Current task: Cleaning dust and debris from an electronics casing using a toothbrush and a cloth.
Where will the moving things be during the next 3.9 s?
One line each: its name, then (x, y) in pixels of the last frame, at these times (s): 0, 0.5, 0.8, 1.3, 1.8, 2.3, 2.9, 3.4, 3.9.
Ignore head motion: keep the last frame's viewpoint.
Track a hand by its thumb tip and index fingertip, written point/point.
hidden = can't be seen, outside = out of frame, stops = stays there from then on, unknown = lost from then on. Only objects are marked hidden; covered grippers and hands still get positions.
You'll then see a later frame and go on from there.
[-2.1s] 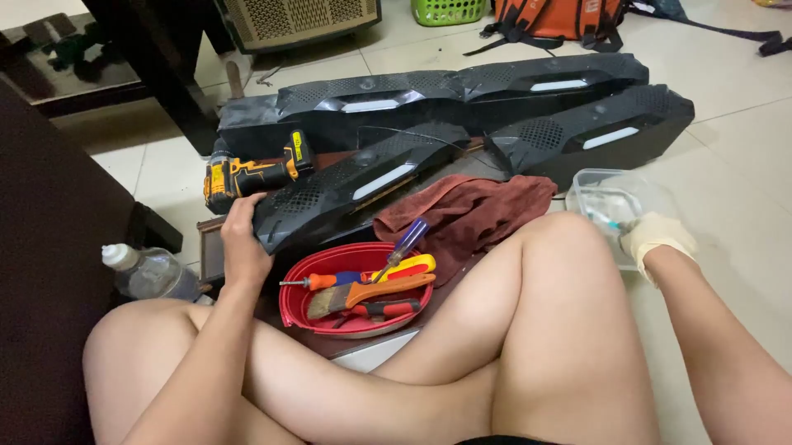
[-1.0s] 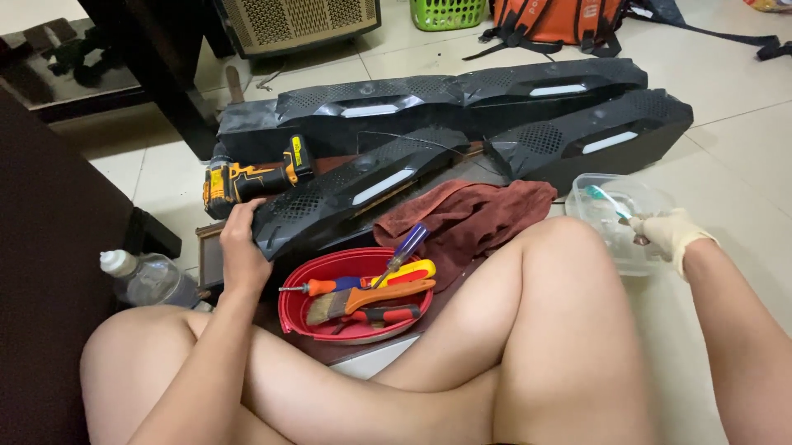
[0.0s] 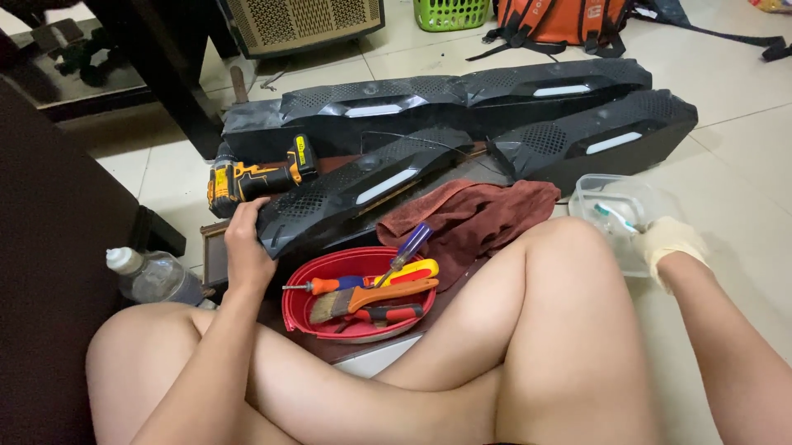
white and teal toothbrush: (626, 222) (620, 217) (611, 234) (668, 213) (364, 200) (343, 222) (334, 229) (313, 197) (307, 196)
right hand: (637, 240)/(646, 242) (630, 231)/(629, 230) (621, 241)/(627, 259) (679, 242)/(685, 242) (382, 220)/(380, 210) (363, 240)/(361, 220) (356, 246)/(347, 225) (327, 198)/(328, 201) (325, 195)/(330, 197)

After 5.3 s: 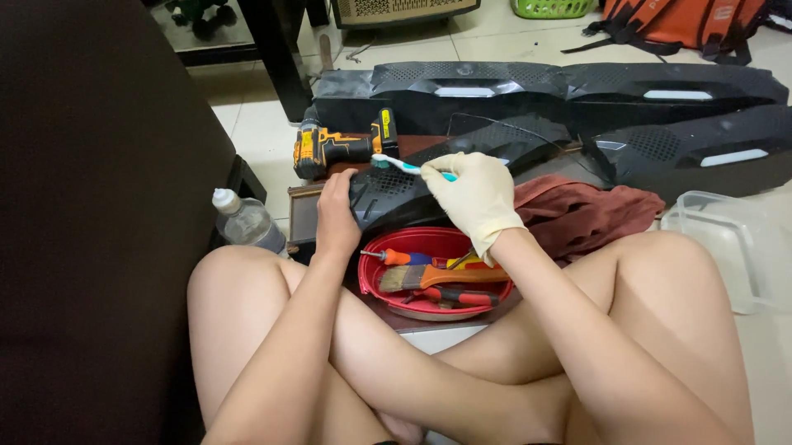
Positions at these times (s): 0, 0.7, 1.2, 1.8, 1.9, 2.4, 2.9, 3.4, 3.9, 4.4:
white and teal toothbrush: (416, 169) (425, 176) (442, 183) (468, 184) (453, 196) (430, 223) (414, 213) (410, 212) (420, 199) (425, 193)
right hand: (427, 172)/(429, 168) (448, 181)/(444, 171) (460, 194)/(460, 177) (492, 207)/(488, 185) (486, 224)/(478, 209) (463, 253)/(443, 223) (442, 232)/(439, 221) (443, 216)/(425, 205) (451, 212)/(438, 193) (454, 200)/(436, 186)

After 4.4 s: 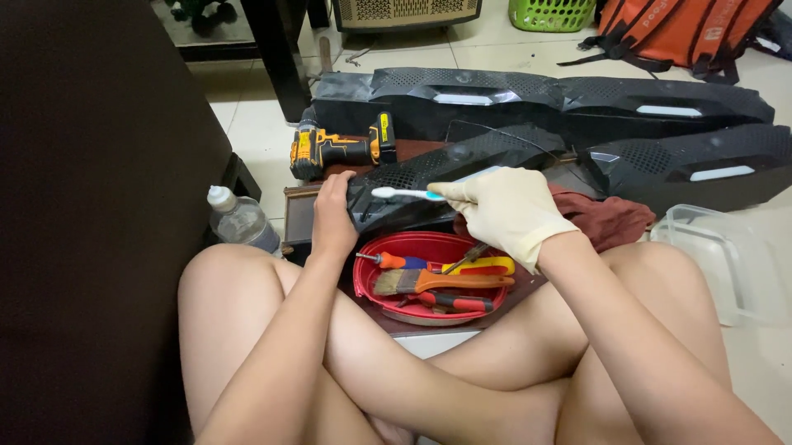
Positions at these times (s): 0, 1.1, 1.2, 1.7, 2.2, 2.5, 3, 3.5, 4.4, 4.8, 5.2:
white and teal toothbrush: (424, 194) (389, 182) (394, 164) (379, 173) (377, 174) (375, 176) (379, 176) (372, 177) (383, 169) (378, 163) (398, 159)
left hand: (358, 212)/(353, 175) (344, 209)/(331, 212) stops
right hand: (453, 202)/(436, 188) (418, 182)/(400, 175) (419, 170)/(403, 162) (401, 174)/(388, 168) (401, 178)/(386, 170) (397, 182)/(384, 174) (400, 184)/(386, 174) (394, 183)/(381, 175) (402, 172)/(392, 166) (394, 165)/(388, 160) (415, 166)/(407, 160)

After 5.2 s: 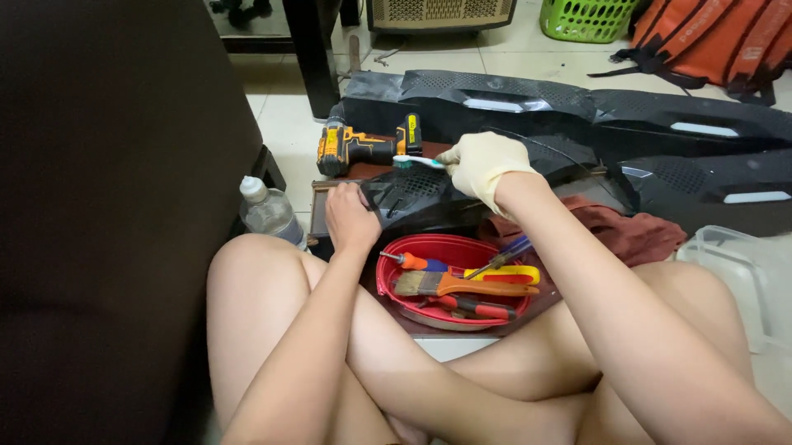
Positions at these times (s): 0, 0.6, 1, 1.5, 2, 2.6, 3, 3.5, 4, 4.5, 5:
white and teal toothbrush: (433, 163) (458, 191) (494, 197) (511, 207) (575, 188) (665, 171) (641, 174) (620, 194) stops
reddish-brown cloth: (613, 234) (613, 234) (613, 234) (613, 234) (613, 234) (613, 234) (613, 234) (613, 234) (613, 234) (494, 174) (482, 200)
left hand: (376, 209)/(360, 211) (371, 209)/(362, 211) (369, 205)/(364, 211) (369, 206)/(365, 211) (369, 203)/(364, 209) (368, 207)/(370, 209) (365, 208)/(372, 203) (357, 199)/(372, 198) (353, 203)/(368, 208) (353, 203)/(364, 207) (357, 197)/(361, 198)
right hand: (450, 170)/(442, 164) (484, 207)/(469, 193) (515, 219)/(505, 199) (535, 231)/(519, 208) (590, 216)/(593, 201) (679, 200)/(682, 197) (667, 191)/(669, 191) (625, 207)/(627, 196) (543, 241)/(527, 203) (506, 128)/(523, 126) (434, 259)/(402, 217)

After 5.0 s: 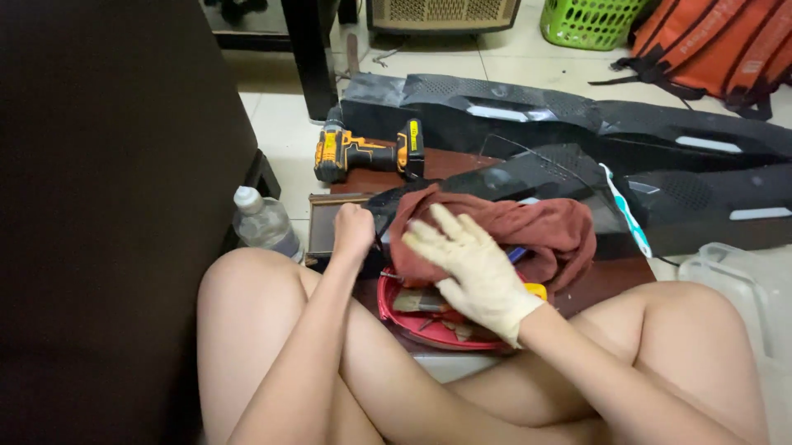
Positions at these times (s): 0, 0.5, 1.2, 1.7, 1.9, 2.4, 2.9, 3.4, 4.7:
reddish-brown cloth: (501, 231) (485, 222) (501, 218) (485, 217) (491, 214) (466, 219) (474, 212) (467, 216) (480, 218)
left hand: (361, 213)/(364, 212) (361, 214)/(372, 220) (360, 208)/(369, 214) (363, 218)/(370, 215) (362, 215)/(368, 210) (367, 205)/(368, 210) (373, 207)/(381, 208) (368, 209)/(378, 212) (368, 213)/(377, 224)
right hand: (442, 282)/(410, 238) (399, 263)/(381, 230) (429, 243)/(418, 205) (408, 239)/(392, 214) (422, 226)/(413, 194) (399, 260)/(386, 220) (378, 211)/(379, 203) (379, 224)/(372, 208) (380, 219)/(383, 212)

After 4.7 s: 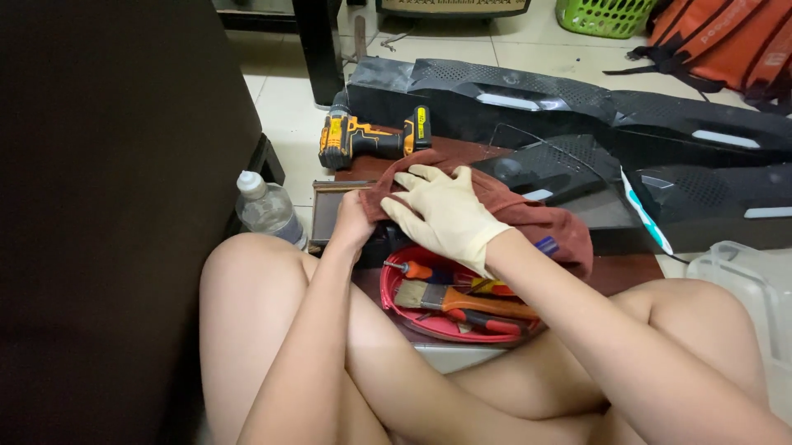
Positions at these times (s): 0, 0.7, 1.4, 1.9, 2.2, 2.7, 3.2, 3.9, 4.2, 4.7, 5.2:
reddish-brown cloth: (490, 208) (482, 205) (482, 203) (479, 201) (480, 200) (526, 190) (482, 198) (525, 194) (503, 209) (503, 206) (501, 216)
left hand: (373, 200)/(382, 212) (371, 197)/(383, 202) (367, 192)/(381, 191) (352, 179)/(374, 182) (326, 159)/(381, 183) (375, 171)/(389, 196) (408, 208)/(393, 201) (402, 192)/(395, 207) (400, 194)/(394, 210) (391, 183)/(399, 201) (392, 187)/(399, 203)
right hand: (386, 207)/(389, 199) (374, 204)/(374, 190) (389, 207)/(379, 197) (377, 192)/(381, 176) (373, 180)/(380, 174) (447, 151)/(454, 162) (367, 194)/(366, 190) (440, 186)/(442, 166) (413, 221)/(406, 188) (413, 219)/(405, 193) (427, 242)/(406, 211)

